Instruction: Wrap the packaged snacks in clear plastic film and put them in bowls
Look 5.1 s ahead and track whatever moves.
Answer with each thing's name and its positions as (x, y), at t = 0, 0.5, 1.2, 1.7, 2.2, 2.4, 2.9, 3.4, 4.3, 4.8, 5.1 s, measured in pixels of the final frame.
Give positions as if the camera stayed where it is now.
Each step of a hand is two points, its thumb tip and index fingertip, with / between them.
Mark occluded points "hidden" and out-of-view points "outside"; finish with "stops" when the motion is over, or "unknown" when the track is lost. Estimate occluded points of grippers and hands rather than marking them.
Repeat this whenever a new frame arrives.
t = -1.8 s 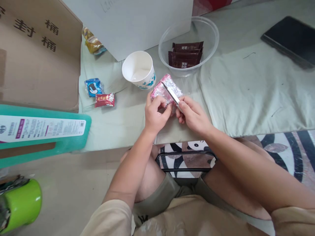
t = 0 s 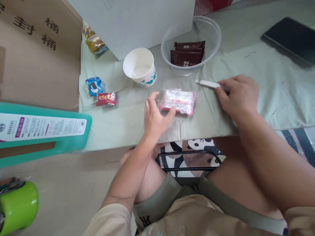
white utility knife: (217, 86) (227, 82) stops
stack of pink snack packets: (178, 102) (180, 102) (180, 104) (180, 104) (180, 106) (180, 108) (180, 108) (180, 108) (194, 103) (192, 39) (187, 52)
clear plastic film: (178, 102) (179, 101) (181, 102) (179, 103) (178, 98) (179, 99) (179, 109) (179, 118) (182, 117) (177, 112) (177, 112)
left hand: (174, 109)/(160, 93) (166, 100)/(166, 103) (159, 108)/(162, 102) (148, 89)/(148, 92) (169, 113)/(167, 105) (161, 110)/(162, 113) (165, 134)/(164, 133) (163, 100)/(167, 108) (159, 90)/(167, 92) (161, 89)/(170, 98) (160, 88)/(171, 100)
right hand: (217, 88)/(215, 87) (196, 105)/(188, 96) (203, 107)/(200, 98) (215, 85)/(209, 86) (198, 105)/(188, 94) (199, 101)/(194, 101) (209, 121)/(203, 125) (201, 112)/(199, 109) (197, 114)/(195, 92) (188, 59)/(191, 28) (190, 48)/(187, 41)

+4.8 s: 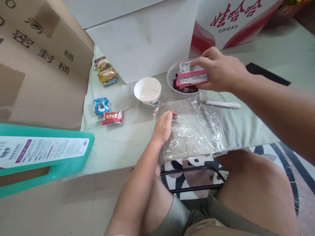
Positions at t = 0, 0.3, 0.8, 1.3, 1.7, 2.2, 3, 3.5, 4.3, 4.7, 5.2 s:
stack of pink snack packets: (192, 73) (187, 81) (188, 80) (185, 83) (183, 82) (184, 81) (186, 81) (186, 82) (190, 82) stops
left hand: (170, 110)/(176, 117) (169, 109)/(177, 118) (170, 110)/(177, 119) (170, 111)/(178, 119) (171, 111)/(178, 120) (173, 111)/(179, 120) (173, 111)/(179, 120) (173, 112)/(179, 120) (173, 111)/(179, 120) (160, 110)/(149, 105) (145, 113)/(142, 111)
right hand: (190, 87)/(191, 66) (190, 78)/(187, 73) (190, 84)/(192, 66) (193, 86)/(190, 77) (188, 95)/(191, 81) (184, 89)/(177, 72) (193, 80)/(194, 78) (187, 82)/(187, 70) (192, 129)/(181, 124) (188, 132)/(180, 130) (203, 116)/(211, 98)

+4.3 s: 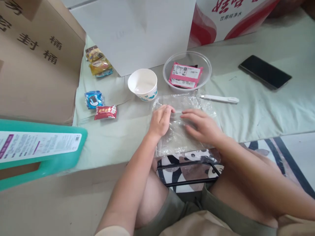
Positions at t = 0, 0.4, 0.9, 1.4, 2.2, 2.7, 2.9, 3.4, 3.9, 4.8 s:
clear plastic film: (181, 127) (179, 126) (181, 127) (180, 127) (183, 125) (183, 124) (185, 123) (187, 124) (192, 123) (191, 120)
left hand: (169, 105)/(175, 115) (156, 104)/(144, 99) (139, 106)/(136, 105) (134, 101)/(134, 103) (147, 111)/(141, 114) (147, 115)/(140, 117) (183, 150)/(183, 146) (182, 147)/(180, 148) (178, 154)/(177, 161) (174, 142)/(175, 146)
right hand: (188, 124)/(177, 119) (185, 128)/(177, 125) (200, 110)/(209, 92) (206, 113)/(207, 102) (212, 110)/(214, 112) (218, 106)/(221, 114) (220, 108)/(219, 114) (218, 107)/(218, 110) (218, 105)/(219, 105) (220, 104)/(217, 104)

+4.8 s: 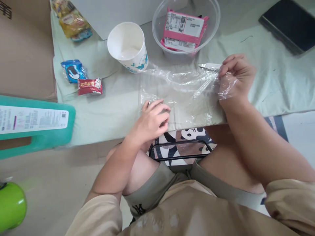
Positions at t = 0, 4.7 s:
clear plastic film: (185, 96) (172, 77)
left hand: (164, 121)/(165, 125) (177, 114)/(173, 100)
right hand: (220, 76)/(217, 76) (227, 59)/(220, 64)

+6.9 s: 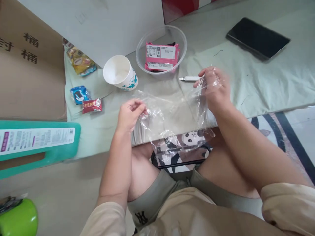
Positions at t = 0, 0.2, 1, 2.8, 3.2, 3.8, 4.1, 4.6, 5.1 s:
clear plastic film: (175, 118) (168, 111) (158, 102) (148, 116) (147, 117) (163, 120) (166, 114) (173, 116) (164, 105)
left hand: (148, 105)/(142, 107) (133, 98)/(128, 100) (128, 104)/(123, 108) (106, 104)/(110, 101) (133, 106)/(117, 94) (145, 106)/(136, 92) (153, 115)/(151, 114) (166, 115)/(153, 95) (159, 102)/(161, 101)

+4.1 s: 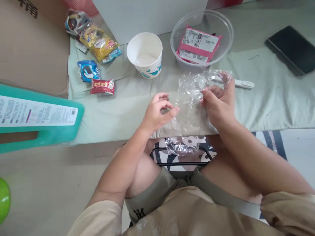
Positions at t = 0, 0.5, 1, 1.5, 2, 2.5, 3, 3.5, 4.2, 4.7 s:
clear plastic film: (191, 110) (200, 114) (192, 100) (186, 96) (193, 91) (191, 95) (193, 99) (196, 95) (193, 100) (190, 104)
left hand: (180, 108)/(172, 107) (193, 111)/(178, 87) (187, 96)/(186, 95) (174, 89)/(171, 84) (181, 97)/(171, 96) (177, 91)/(172, 90) (187, 97)/(181, 92) (189, 96)/(186, 93) (182, 92)/(180, 94) (177, 82)/(179, 95)
right hand: (202, 92)/(214, 74) (205, 93)/(205, 79) (213, 82)/(208, 74) (194, 97)/(198, 94) (202, 88)/(204, 86) (203, 85)/(204, 86) (203, 90)/(204, 92) (203, 97)/(210, 96) (208, 96)/(209, 99) (215, 93)/(212, 97)

